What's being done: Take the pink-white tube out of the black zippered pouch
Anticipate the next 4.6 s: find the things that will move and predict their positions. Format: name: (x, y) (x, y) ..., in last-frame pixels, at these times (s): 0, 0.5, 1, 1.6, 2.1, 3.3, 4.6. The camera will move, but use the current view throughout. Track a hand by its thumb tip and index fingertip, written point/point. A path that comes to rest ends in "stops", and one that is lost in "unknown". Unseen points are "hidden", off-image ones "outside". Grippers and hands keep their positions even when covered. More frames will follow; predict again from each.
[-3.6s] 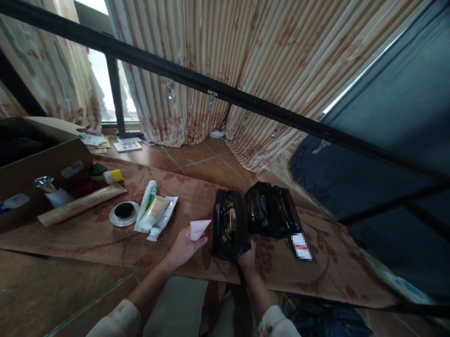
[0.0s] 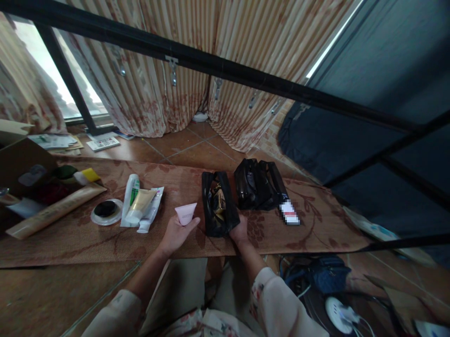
pink-white tube with silver cap: (186, 214) (185, 214) (186, 215) (185, 215) (188, 213) (183, 215) (175, 212)
left hand: (198, 220)/(195, 221) (198, 219)/(195, 221) (199, 220)/(195, 222) (199, 219)/(196, 221) (191, 211)/(192, 221) (183, 211)/(190, 219) (173, 206)/(179, 210)

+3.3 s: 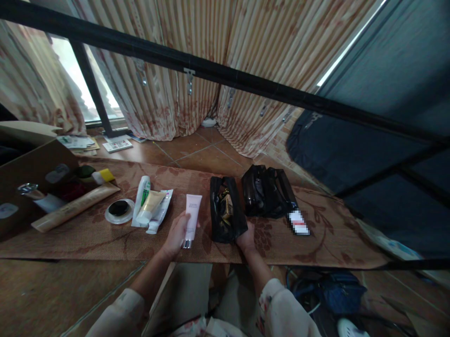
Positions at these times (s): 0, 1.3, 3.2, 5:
left hand: (191, 214)/(198, 223) (182, 209)/(187, 213) (200, 225)/(197, 219) (199, 224)/(197, 218)

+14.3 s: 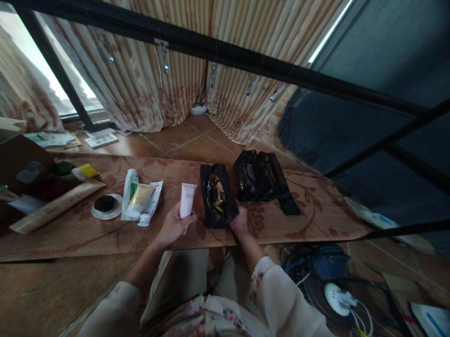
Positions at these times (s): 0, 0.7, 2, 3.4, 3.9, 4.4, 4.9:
left hand: (196, 216)/(192, 213) (197, 216)/(192, 213) (191, 213)/(190, 204) (188, 210)/(188, 206) (182, 207)/(185, 202) (181, 207)/(183, 201) (188, 208)/(188, 207)

